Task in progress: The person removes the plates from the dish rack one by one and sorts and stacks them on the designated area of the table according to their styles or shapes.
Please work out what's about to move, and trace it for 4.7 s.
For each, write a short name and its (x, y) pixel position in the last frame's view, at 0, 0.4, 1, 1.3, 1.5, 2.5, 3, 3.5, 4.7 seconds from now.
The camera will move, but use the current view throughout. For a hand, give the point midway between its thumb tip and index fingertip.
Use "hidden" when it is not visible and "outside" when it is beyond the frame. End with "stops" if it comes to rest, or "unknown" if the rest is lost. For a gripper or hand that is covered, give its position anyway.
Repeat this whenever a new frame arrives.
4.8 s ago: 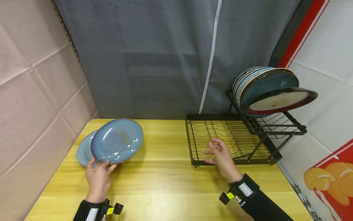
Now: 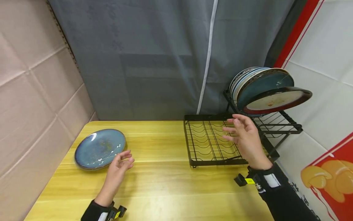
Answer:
white plate with dark red rim: (276, 101) (276, 101) (276, 101) (276, 101) (276, 101) (276, 101) (276, 101) (276, 102) (284, 93)
right hand: (237, 118) (267, 107) (318, 100) (332, 98) (334, 95) (312, 88) (302, 90) (305, 89) (314, 88)

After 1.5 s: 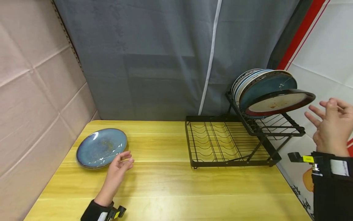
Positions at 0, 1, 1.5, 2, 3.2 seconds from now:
white plate with dark red rim: (279, 103) (278, 103) (279, 103) (278, 103) (287, 95)
right hand: (338, 98) (315, 90) (305, 92) (308, 91) (318, 90)

